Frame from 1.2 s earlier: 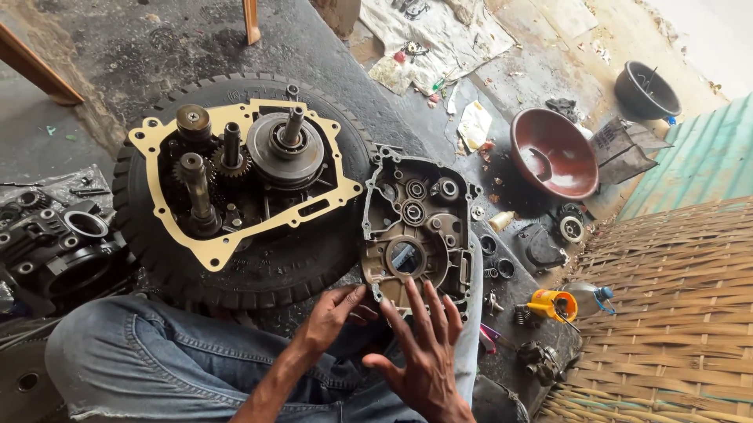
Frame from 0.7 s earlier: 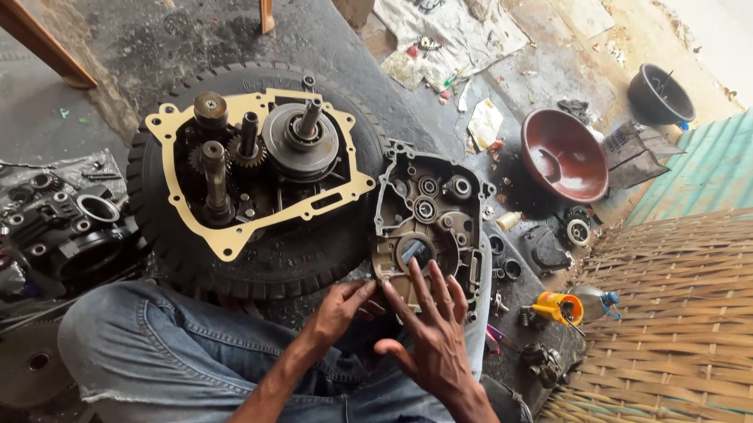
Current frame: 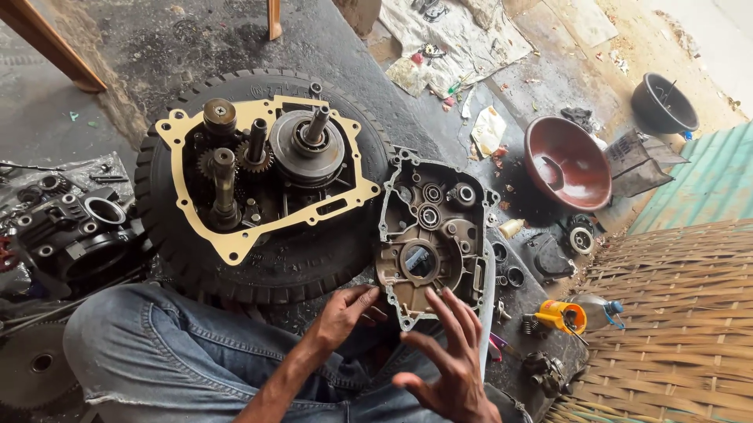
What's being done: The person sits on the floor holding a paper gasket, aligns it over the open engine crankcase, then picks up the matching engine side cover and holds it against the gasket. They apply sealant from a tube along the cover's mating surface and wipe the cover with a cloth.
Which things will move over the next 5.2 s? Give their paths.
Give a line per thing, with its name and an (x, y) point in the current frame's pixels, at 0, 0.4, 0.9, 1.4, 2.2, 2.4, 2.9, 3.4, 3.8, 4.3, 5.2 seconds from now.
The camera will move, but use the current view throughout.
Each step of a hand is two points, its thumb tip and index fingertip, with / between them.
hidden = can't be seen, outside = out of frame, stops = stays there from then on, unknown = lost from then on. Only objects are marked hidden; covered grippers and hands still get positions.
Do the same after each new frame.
right hand: (389, 378)/(403, 330) (385, 353)/(401, 307) (393, 222)/(393, 178) (391, 217)/(392, 165) (404, 248)/(398, 196) (408, 204)/(412, 160) (398, 186)/(408, 156) (402, 191)/(417, 149) (416, 192)/(433, 157) (410, 198)/(427, 157) (430, 197)/(440, 167)

